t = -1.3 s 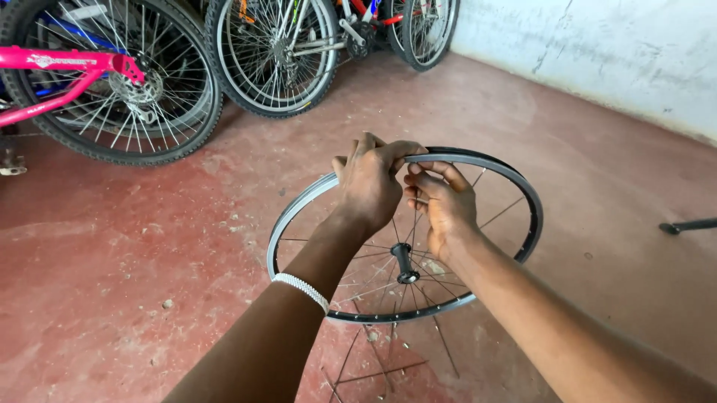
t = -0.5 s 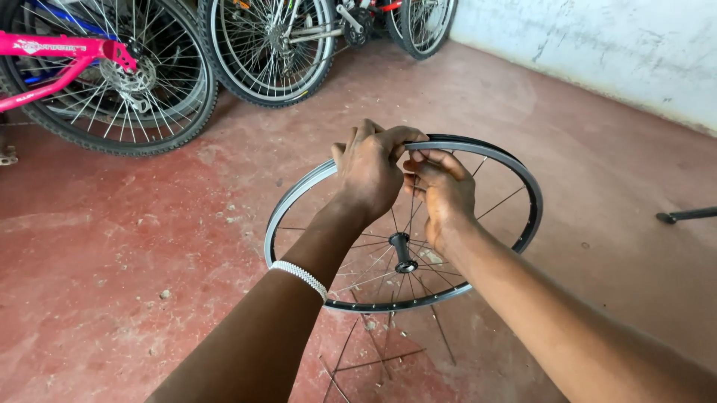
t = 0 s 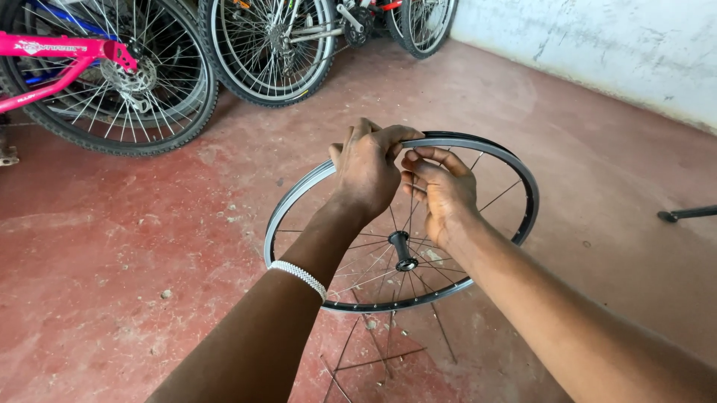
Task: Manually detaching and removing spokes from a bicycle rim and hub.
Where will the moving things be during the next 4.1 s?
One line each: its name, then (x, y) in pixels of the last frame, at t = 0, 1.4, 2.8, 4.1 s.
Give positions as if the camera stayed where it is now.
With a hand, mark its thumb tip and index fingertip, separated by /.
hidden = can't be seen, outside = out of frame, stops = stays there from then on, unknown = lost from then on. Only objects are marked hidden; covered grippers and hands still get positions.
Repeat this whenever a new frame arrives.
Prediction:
right hand: (410, 154)/(417, 151) (413, 158)/(415, 153) (408, 153)/(420, 150) (419, 157)/(405, 163)

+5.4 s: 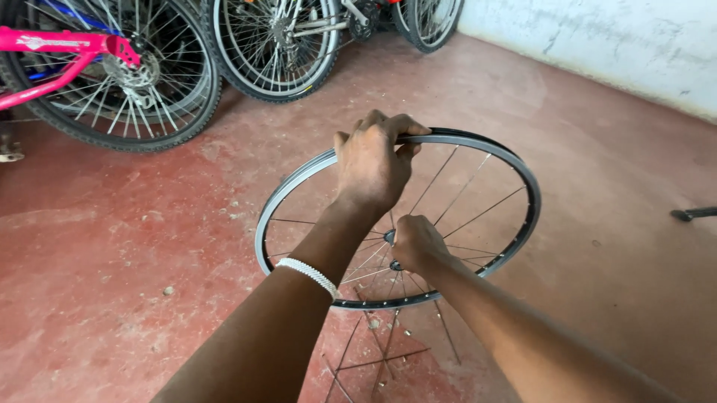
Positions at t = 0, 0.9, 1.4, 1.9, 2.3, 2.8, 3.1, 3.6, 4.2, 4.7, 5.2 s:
bicycle wheel rim with hub and spokes: (398, 226) (398, 232) (399, 235) (396, 234) (397, 235) (397, 236) (404, 234) stops
left hand: (419, 149)/(422, 139) (422, 161)/(419, 142) (430, 150)/(414, 141) (418, 157)/(411, 129) (410, 157)/(413, 119) (423, 158)/(418, 119) (433, 157)/(425, 120) (436, 160)/(429, 131) (439, 158)/(429, 138) (434, 151)/(428, 132) (431, 153)/(425, 138)
right hand: (401, 244)/(404, 247) (425, 167)/(418, 176) (438, 145)/(428, 131) (428, 143)/(430, 152) (424, 144)/(432, 159) (432, 133)/(435, 133) (443, 143)/(431, 143) (458, 138)/(462, 131) (464, 153)/(473, 130) (455, 143)/(462, 155) (456, 143)/(454, 151)

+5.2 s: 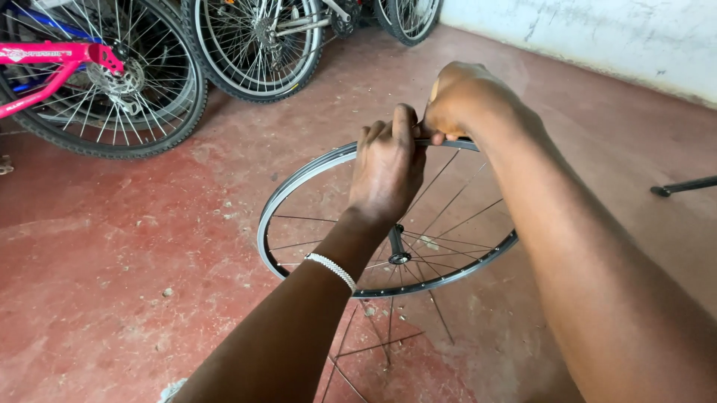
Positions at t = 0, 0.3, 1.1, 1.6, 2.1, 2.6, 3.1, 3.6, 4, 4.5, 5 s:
bicycle wheel rim with hub and spokes: (395, 227) (393, 226) (393, 221) (394, 223) (392, 221) (390, 219) (394, 221) (392, 222) (365, 196) (346, 233) (335, 233)
thin metal spoke: hidden hidden hidden hidden hidden hidden hidden hidden hidden (175, 268) (206, 236)
left hand: (417, 142)/(410, 127) (415, 137)/(406, 129) (361, 120)/(375, 139) (367, 114)/(379, 129) (358, 115)/(380, 130) (389, 241)/(369, 240) (367, 315)/(356, 286) (339, 316)/(349, 319) (303, 319)/(305, 329) (215, 285)/(239, 280) (273, 189)/(262, 192)
right hand: (441, 131)/(439, 139) (418, 136)/(424, 127) (414, 141)/(404, 123) (415, 141)/(407, 127) (407, 145)/(400, 125) (405, 134)/(398, 119) (408, 131)/(400, 117) (418, 132)/(401, 110) (450, 103)/(441, 78) (468, 248)/(472, 255) (385, 330)/(376, 331)

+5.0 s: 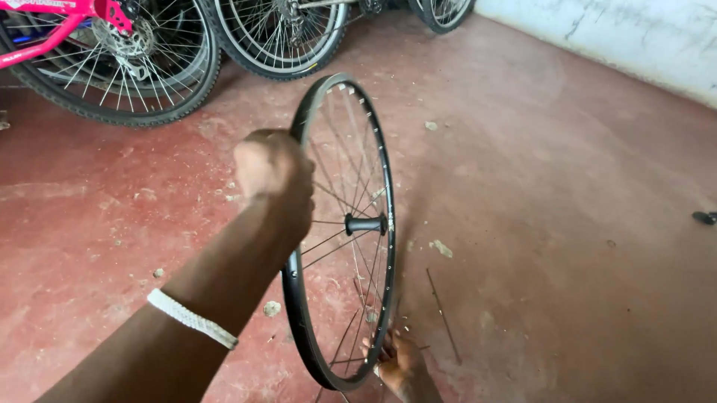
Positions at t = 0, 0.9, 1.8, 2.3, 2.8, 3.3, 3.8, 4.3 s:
bicycle wheel rim with hub and spokes: (350, 227) (385, 220) (399, 226) (384, 232) (371, 203) (323, 220) (367, 214) (381, 217)
thin metal spoke: (214, 220) (321, 119) (319, 126) (304, 117) (225, 91) (137, 188) (217, 152) (347, 93)
left hand: (285, 176)/(272, 178) (336, 158)/(348, 171) (325, 169)/(343, 174) (314, 165)/(340, 165) (236, 128)/(263, 136) (143, 208)/(162, 213) (289, 146)/(327, 137) (347, 128)/(377, 112)
right hand: (395, 333)/(385, 333) (398, 363)/(391, 367) (392, 348)/(375, 361) (412, 342)/(401, 341) (408, 322)/(399, 319) (466, 253)/(458, 244) (421, 146)/(377, 168) (406, 147)/(375, 166)

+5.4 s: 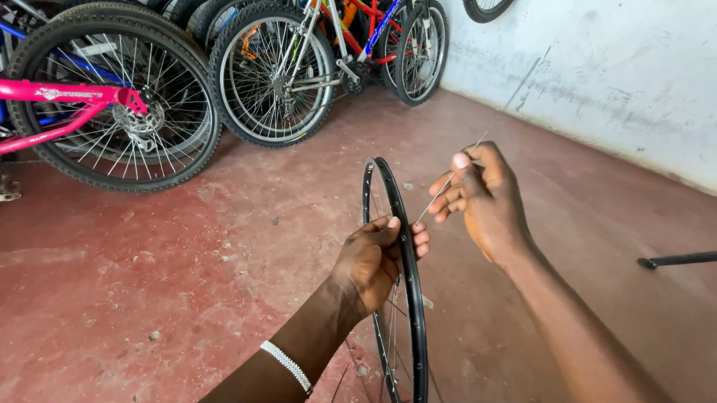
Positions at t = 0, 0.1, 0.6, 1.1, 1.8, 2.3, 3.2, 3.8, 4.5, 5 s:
thin metal spoke: (483, 137) (469, 143) (456, 166) (534, 133) (454, 127) (444, 143) (438, 144) (458, 144) (465, 148) (456, 142)
left hand: (393, 219)/(393, 218) (395, 220)/(397, 218) (396, 224)/(397, 217) (397, 222)/(415, 220) (402, 222)/(421, 221) (405, 221)/(424, 223) (408, 223)/(425, 225) (406, 220)/(424, 222) stops
right hand: (465, 156)/(458, 162) (455, 162)/(445, 173) (466, 173)/(447, 158) (540, 123)/(505, 152) (424, 189)/(423, 209) (418, 199)/(421, 224) (422, 201)/(421, 223) (425, 198)/(423, 221) stops

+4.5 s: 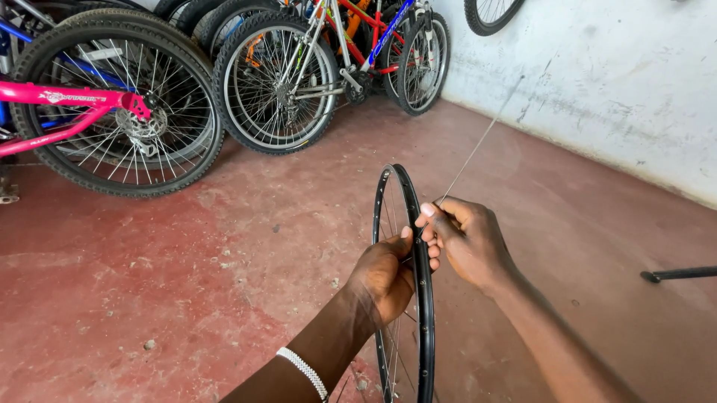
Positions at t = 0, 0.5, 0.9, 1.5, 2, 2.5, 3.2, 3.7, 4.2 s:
bicycle wheel rim with hub and spokes: (404, 285) (405, 288) (404, 287) (406, 287) (408, 263) (445, 219) (408, 210) (425, 177) (408, 191)
thin metal spoke: (467, 160) (458, 154) (461, 153) (467, 166) (499, 253) (580, 251) (567, 209) (576, 205) (576, 216)
left hand: (407, 227)/(421, 232) (408, 227)/(420, 232) (407, 228)/(419, 232) (405, 226)/(422, 230) (367, 200)/(403, 209) (296, 222)/(319, 232) (307, 289)/(328, 301) (281, 301)/(306, 306) (319, 285)/(329, 290)
right hand: (426, 210)/(422, 231) (427, 206)/(424, 228) (428, 207)/(424, 229) (437, 199)/(430, 222) (470, 257)/(460, 276) (580, 261)/(563, 282) (588, 175)/(562, 222) (629, 159)/(595, 204) (606, 170)/(581, 215)

